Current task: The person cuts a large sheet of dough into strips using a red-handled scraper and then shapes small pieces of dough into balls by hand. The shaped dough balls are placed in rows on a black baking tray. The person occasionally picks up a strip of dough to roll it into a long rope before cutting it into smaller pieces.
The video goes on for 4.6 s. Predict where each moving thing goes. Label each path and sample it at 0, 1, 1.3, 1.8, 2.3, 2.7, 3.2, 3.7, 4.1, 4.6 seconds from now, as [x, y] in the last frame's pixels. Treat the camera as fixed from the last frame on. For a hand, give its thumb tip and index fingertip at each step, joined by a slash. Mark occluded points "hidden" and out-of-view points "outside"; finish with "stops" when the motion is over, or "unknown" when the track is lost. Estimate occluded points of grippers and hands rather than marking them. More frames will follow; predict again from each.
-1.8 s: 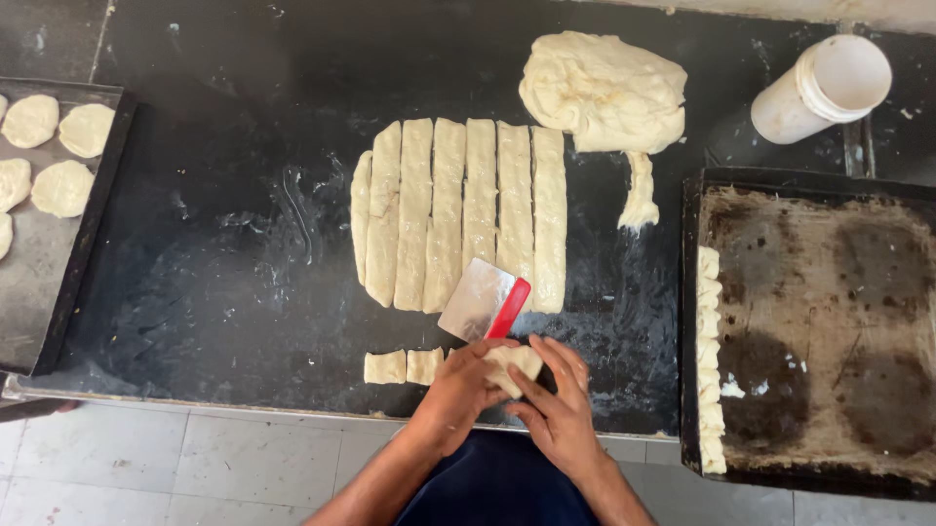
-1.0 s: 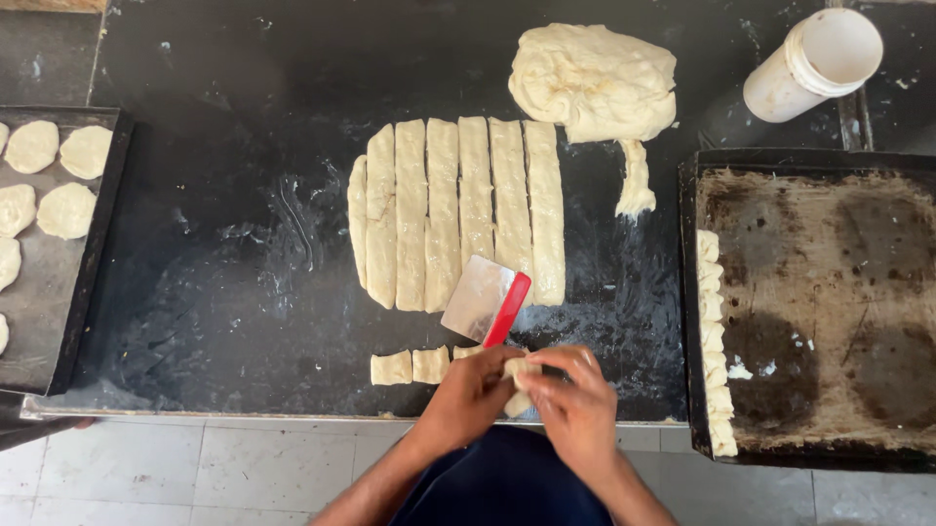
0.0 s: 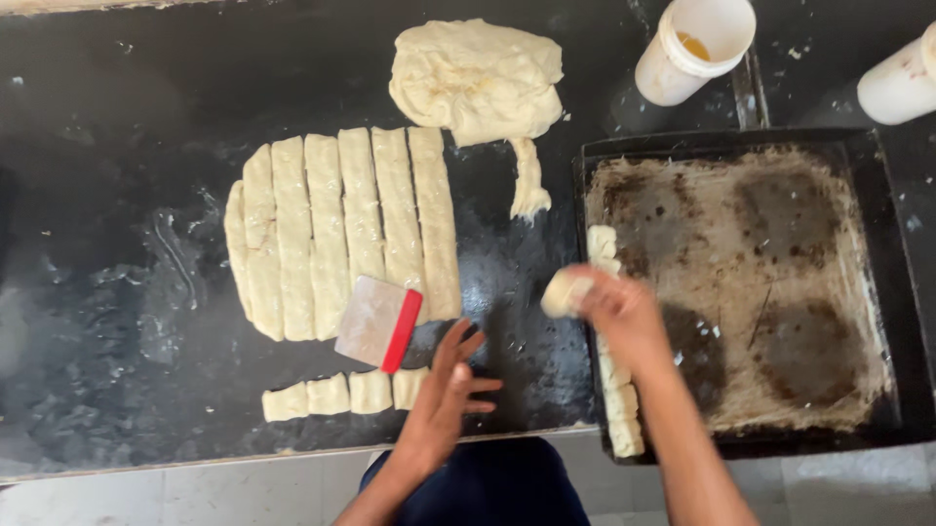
small dough piece: [565, 292] [614, 203] stops
small dough piece: [409, 386] [412, 403] [421, 401] [399, 379] [419, 359] [421, 392] [418, 398] [424, 400] [434, 399] [492, 369]
pinch of dough: hidden hidden hidden [519, 206] [477, 334] hidden hidden hidden hidden hidden
left hand: [461, 362]/[461, 324] [358, 389]/[367, 373] [420, 404]/[431, 383] [401, 384]/[399, 364] [411, 362]/[414, 339] [417, 401]/[416, 360] [409, 394]/[429, 379] [413, 423]/[410, 379] [418, 390]/[441, 382] [487, 382]/[496, 343]
right hand: [579, 303]/[573, 278] [418, 413]/[425, 395] [457, 408]/[455, 375] [532, 200]/[531, 192] [491, 342]/[484, 324] [451, 377]/[438, 354] [412, 429]/[407, 414] [446, 391]/[446, 373] [427, 434]/[419, 408] [494, 388]/[494, 336]

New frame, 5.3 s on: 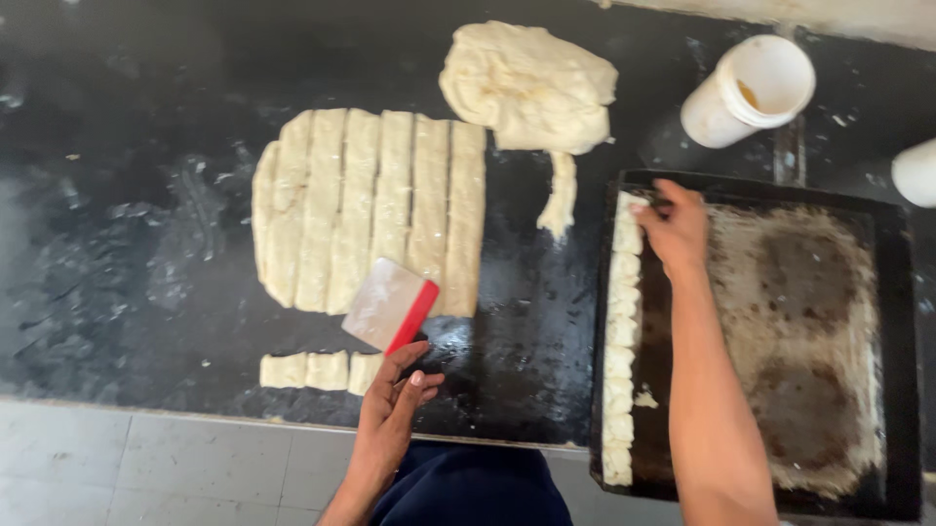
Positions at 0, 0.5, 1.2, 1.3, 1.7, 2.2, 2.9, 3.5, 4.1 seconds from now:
small dough piece: [366, 373] [348, 382] [371, 397] [376, 392] [385, 381] [398, 383] [368, 410] [375, 415] [418, 432]
left hand: [417, 375]/[422, 348] [256, 391]/[271, 376] [370, 391]/[382, 374] [376, 391]/[387, 375] [380, 382]/[386, 359] [388, 380]/[405, 352] [371, 402]/[394, 389] [375, 426]/[377, 395] [414, 429]/[439, 403]
right hand: [635, 206]/[651, 183] [356, 390]/[367, 377] [540, 301]/[536, 291] [558, 247]/[561, 238] [554, 230]/[553, 225] [422, 390]/[407, 377] [372, 435]/[363, 417] [402, 402]/[396, 389] [419, 422]/[445, 350]

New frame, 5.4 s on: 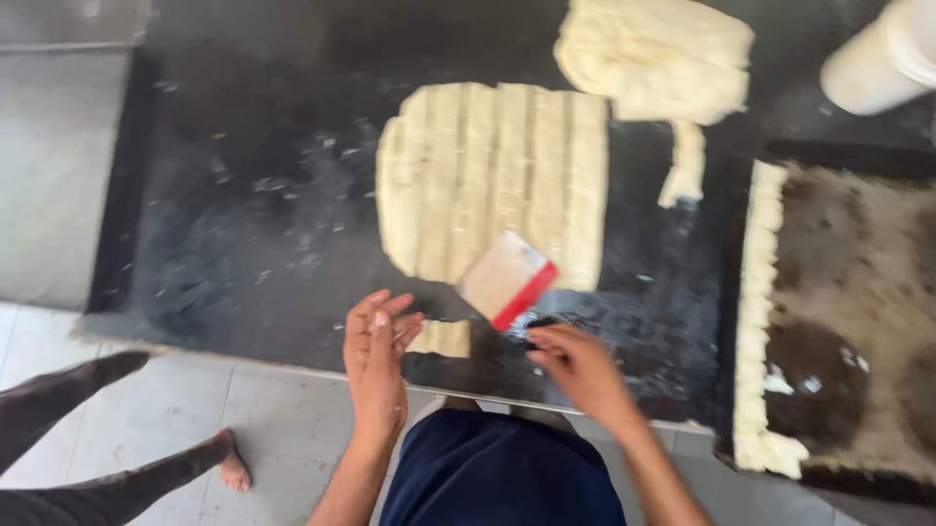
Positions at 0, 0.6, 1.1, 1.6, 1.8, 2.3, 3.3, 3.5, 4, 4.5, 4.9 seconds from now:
small dough piece: [449, 339] [485, 361] [494, 344] [518, 327] [511, 333] [514, 359] [561, 371] [566, 369] [635, 405] [759, 407] [790, 421]
left hand: [380, 316]/[386, 296] [481, 360]/[495, 350] [492, 340]/[488, 318] [517, 325]/[524, 310] [510, 347]/[524, 315] [512, 356]/[528, 341] [542, 366]/[564, 353] [560, 371]/[581, 358] [645, 430]/[644, 369] [613, 407]/[615, 352] [412, 319]/[413, 296]
right hand: [536, 354]/[533, 332] [508, 388]/[512, 349] [678, 180]/[679, 176] [580, 329]/[581, 296] [522, 355]/[522, 337] [524, 392]/[518, 368] [547, 409]/[562, 372] [560, 384]/[576, 364] [640, 413]/[638, 383] [759, 406]/[756, 389] [586, 356]/[582, 339]

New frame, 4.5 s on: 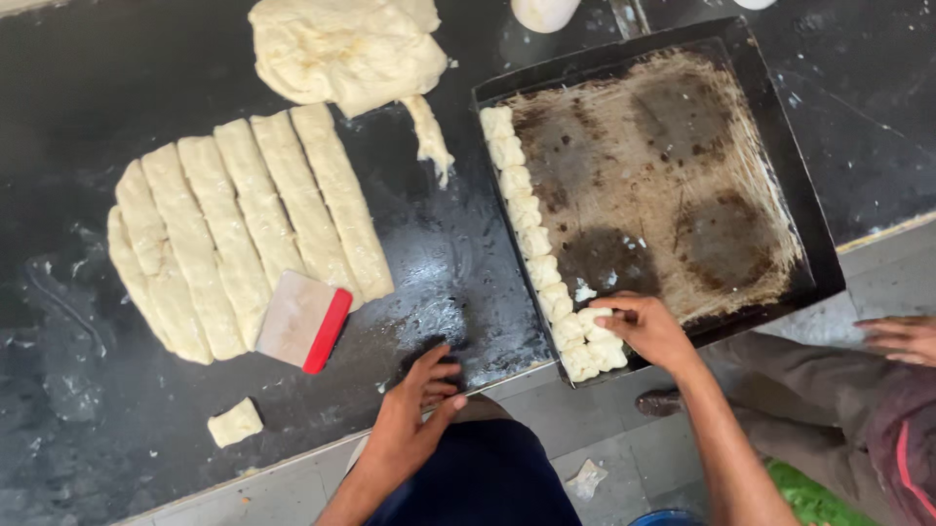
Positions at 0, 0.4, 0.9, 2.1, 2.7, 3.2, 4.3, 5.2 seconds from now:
small dough piece: [234, 424] [234, 424] [257, 457] [362, 379] [354, 415] [352, 399] [282, 406] [590, 283]
left hand: [460, 399]/[445, 346] [222, 423]/[221, 395] [248, 452]/[269, 424] [358, 374]/[368, 355] [363, 417]/[345, 360] [365, 397]/[377, 374] [283, 403]/[310, 370] [388, 385]/[365, 333]
right hand: [596, 323]/[590, 308] [422, 363]/[413, 348] [265, 460]/[262, 422] [465, 248]/[449, 235] [375, 389]/[362, 378] [369, 414]/[360, 392] [304, 405]/[297, 357] [599, 279]/[596, 265]

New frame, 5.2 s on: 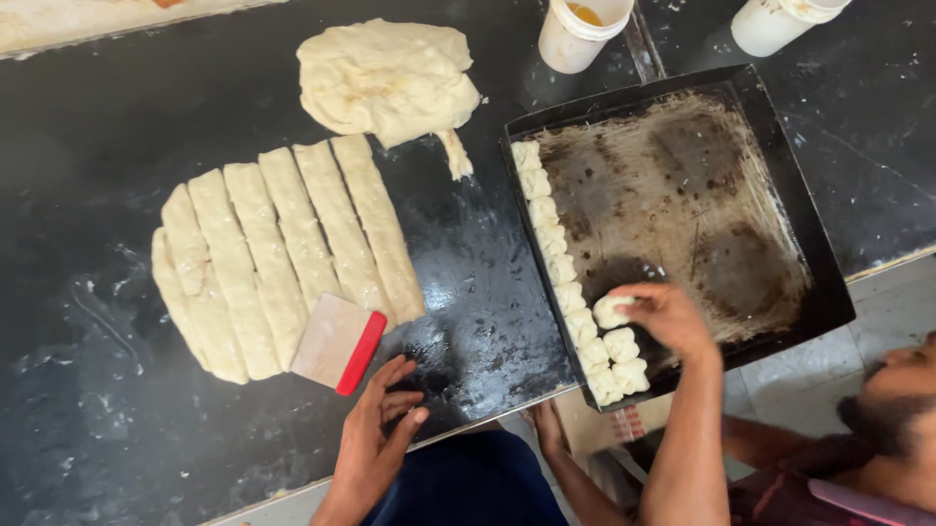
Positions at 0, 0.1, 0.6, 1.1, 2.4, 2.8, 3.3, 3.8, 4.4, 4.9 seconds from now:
red-handled dough scraper: [338, 345] [338, 345] [338, 345] [362, 332] [238, 257] stops
small dough piece: [613, 310] [607, 317] [624, 331] stops
long dough strip: [380, 226] [380, 226] [380, 226] [380, 226] [390, 335] [361, 425] [325, 502] [416, 388] [375, 413] [355, 424]
left hand: [421, 411]/[398, 357] [423, 413]/[403, 363] [370, 419]/[354, 385] [357, 342]/[364, 355] [345, 338]/[402, 303] [301, 430]/[377, 383] outside/[318, 479] [318, 371]/[387, 379] [244, 401]/[308, 413] [258, 459]/[263, 430]
right hand: [619, 307]/[615, 293] [605, 322]/[601, 307] [528, 269]/[527, 248] [422, 187]/[433, 179] [390, 428]/[397, 361] [453, 282]/[451, 254] [405, 381]/[417, 366] [542, 326]/[548, 308] [405, 478]/[430, 378] [339, 522]/[370, 411]

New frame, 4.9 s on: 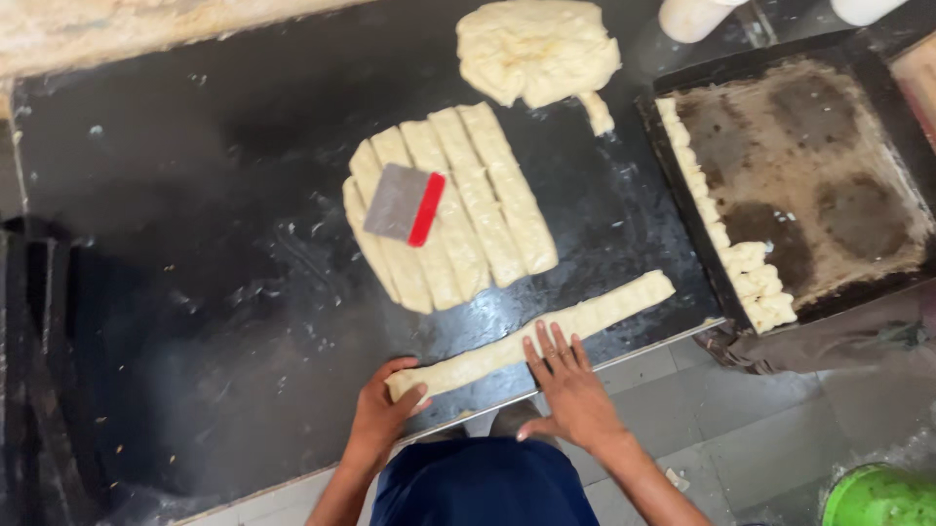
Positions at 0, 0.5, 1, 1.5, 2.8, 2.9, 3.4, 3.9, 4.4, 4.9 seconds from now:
red-handled dough scraper: [405, 205] [405, 205] [405, 205] [405, 205] [661, 274] [668, 293] [586, 321] [523, 327] [468, 334] [421, 374]
long dough strip: [529, 340] [525, 355] [519, 356] [497, 367] [494, 364] [494, 366] [471, 376] [439, 385] [414, 387] [392, 393]
left hand: [423, 389]/[418, 367] [393, 413]/[376, 374] [372, 413]/[371, 386] [339, 440]/[335, 407] [372, 399]/[353, 401] [374, 400]/[355, 401] [382, 400]/[363, 398] [376, 409]/[363, 397] [370, 412]/[359, 394] [373, 405]/[360, 403]
right hand: [511, 435]/[528, 337] [467, 479]/[475, 366] [407, 508]/[401, 391] [385, 482]/[377, 389] [663, 281]/[681, 263] [666, 297]/[683, 281] [587, 325]/[602, 306] [526, 330]/[544, 305] [476, 340]/[490, 316] [430, 373]/[446, 347]

